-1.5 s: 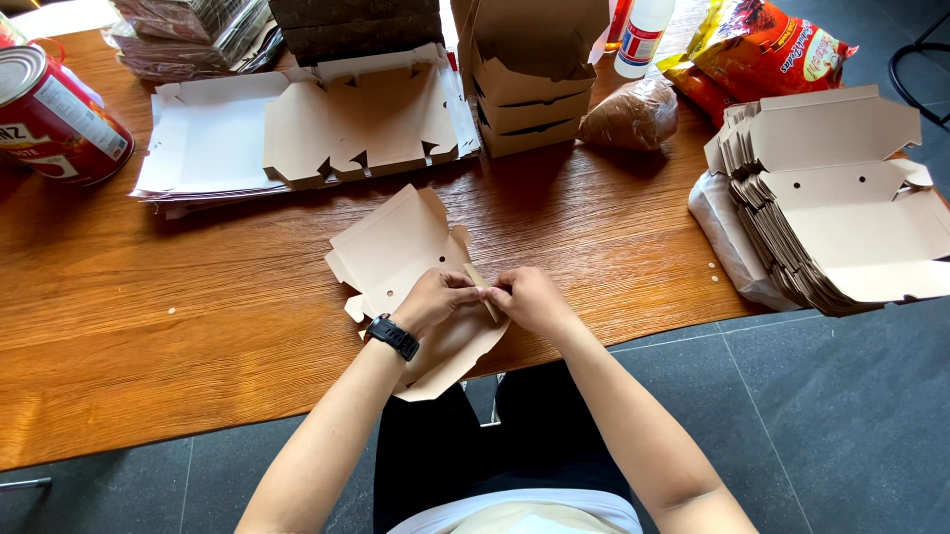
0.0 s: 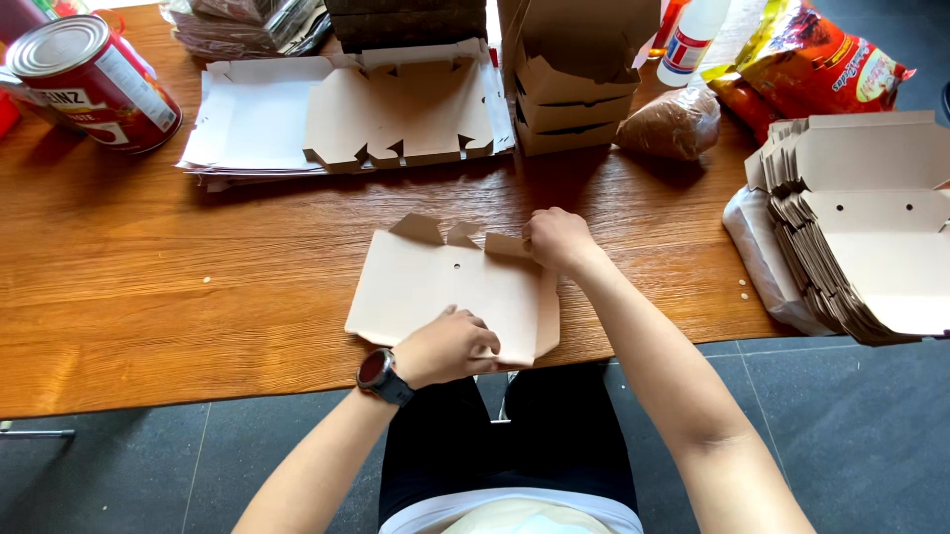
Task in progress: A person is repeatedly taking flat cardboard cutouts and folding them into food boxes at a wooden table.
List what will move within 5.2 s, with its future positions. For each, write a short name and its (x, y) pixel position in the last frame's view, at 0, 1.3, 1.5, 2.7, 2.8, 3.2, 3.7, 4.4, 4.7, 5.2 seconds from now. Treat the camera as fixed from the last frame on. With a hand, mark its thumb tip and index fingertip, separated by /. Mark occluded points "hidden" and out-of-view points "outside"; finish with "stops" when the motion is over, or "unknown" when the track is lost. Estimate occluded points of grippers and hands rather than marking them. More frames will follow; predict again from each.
brown cardboard food box: (453, 294) (441, 302) (447, 299) (454, 305) (454, 306) (453, 308) (454, 313) (471, 335) (474, 339) (480, 333)
left hand: (491, 365)/(492, 355) (505, 332)/(503, 335) (514, 319)/(513, 321) (535, 304)/(538, 302) (536, 305)/(540, 301) (538, 308)/(543, 303) (544, 312)/(551, 308) (539, 298)/(542, 302) (542, 285)/(535, 290) (528, 291)/(526, 295)
right hand: (525, 246)/(529, 243) (568, 320)/(566, 317) (569, 315)/(584, 304) (552, 295)/(554, 305) (551, 295)/(553, 304) (547, 295)/(548, 305) (552, 294)/(552, 309) (536, 270)/(544, 290) (547, 337)/(556, 339) (551, 310)/(549, 317)

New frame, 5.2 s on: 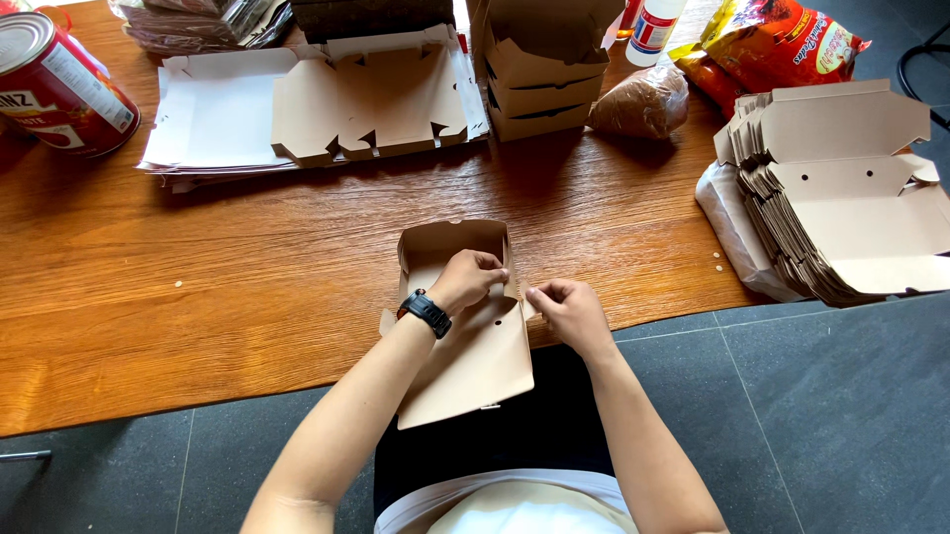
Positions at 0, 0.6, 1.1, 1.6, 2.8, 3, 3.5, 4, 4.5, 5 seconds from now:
brown cardboard food box: (462, 320) (451, 312) (451, 318) (445, 313) (465, 305) (464, 297) (460, 265) (432, 234) (430, 258) (429, 258)
left hand: (508, 276)/(506, 280) (505, 278)/(504, 283) (504, 281)/(505, 284) (502, 281)/(506, 283) (424, 291)/(455, 300) (401, 336)/(435, 345) (442, 320)/(444, 322) (470, 282)/(466, 279) (474, 278)/(475, 279) (483, 282)/(483, 283)
right hand: (530, 293)/(529, 300) (519, 276)/(516, 279) (518, 280)/(514, 285) (515, 281)/(520, 288) (513, 258)/(515, 258) (516, 250)/(513, 244) (537, 210)/(526, 197) (511, 283)/(509, 272) (493, 283)/(490, 289) (489, 282)/(489, 288)

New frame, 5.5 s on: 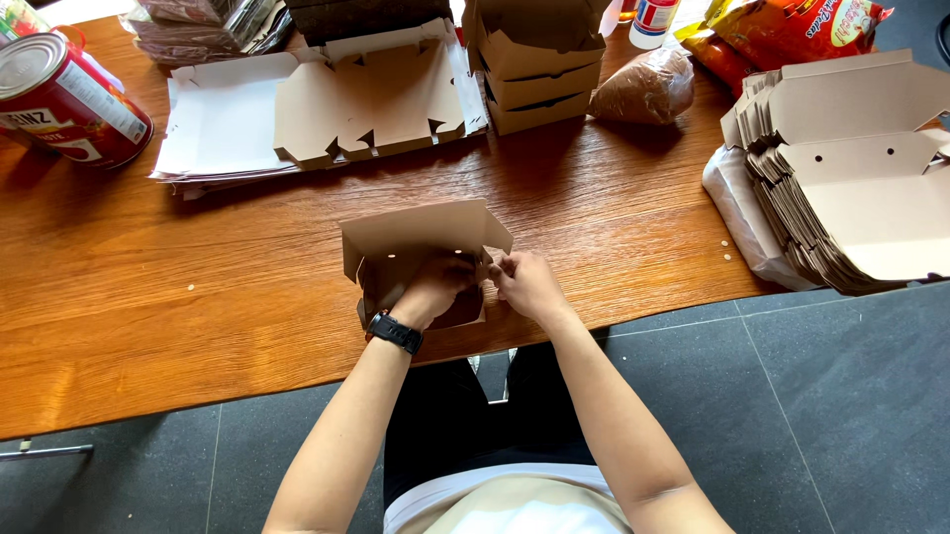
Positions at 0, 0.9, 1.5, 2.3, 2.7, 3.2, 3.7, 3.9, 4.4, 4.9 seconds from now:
brown cardboard food box: (423, 263) (417, 258) (439, 268) (532, 228) (528, 238) (531, 242) (533, 237) (533, 239) (534, 240) (533, 247)
plastic bag of brown powder: (644, 88) (644, 88) (644, 88) (644, 88) (640, 78) (637, 73) (675, 71) (686, 78) stops
left hand: (479, 280)/(482, 270) (438, 310)/(427, 327) (395, 296)/(393, 304) (484, 240)/(478, 235) (477, 252)/(485, 239) (485, 243)/(492, 233) (478, 245)/(491, 232) stops
right hand: (491, 271)/(494, 284) (474, 267)/(489, 268) (497, 259)/(508, 259) (629, 150)/(683, 101) (626, 107)/(676, 43) (626, 89)/(665, 41) (653, 74)/(719, 26) (598, 90)/(636, 32) (569, 93)/(610, 70) (580, 94)/(583, 67)

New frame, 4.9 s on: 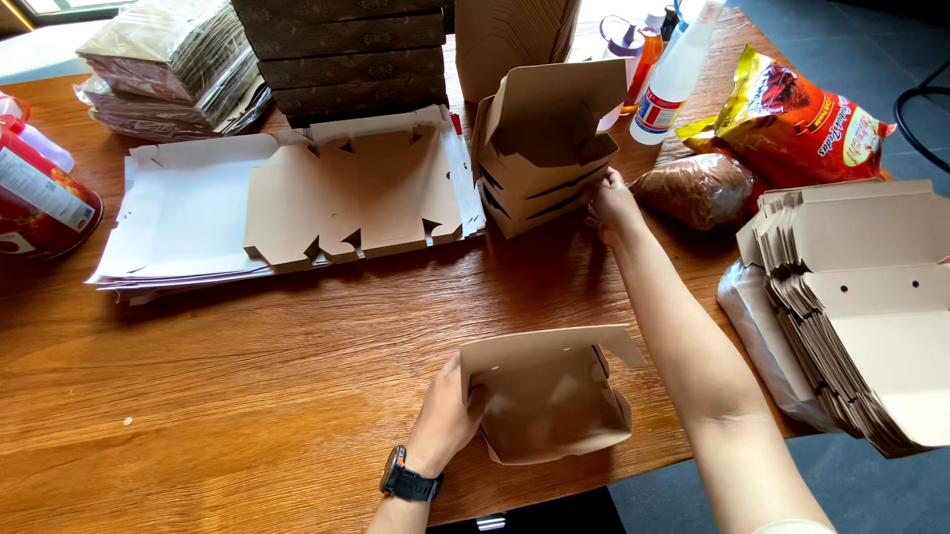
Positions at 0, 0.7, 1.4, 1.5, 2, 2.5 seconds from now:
brown cardboard food box: (546, 393) (546, 368) (573, 356) stops
plastic bag of brown powder: (696, 190) (696, 190) (689, 189) (690, 187) (665, 170) (659, 153)
left hand: (478, 390)/(497, 362) (483, 379)/(497, 368) (515, 363)/(523, 342) (513, 363)/(522, 343) (512, 355)/(523, 343) (511, 348)/(522, 338)
right hand: (589, 200)/(592, 171) (619, 229)/(619, 213) (680, 234)/(690, 164) (681, 228)/(687, 165) (654, 206)/(664, 158) (630, 171)/(671, 124)

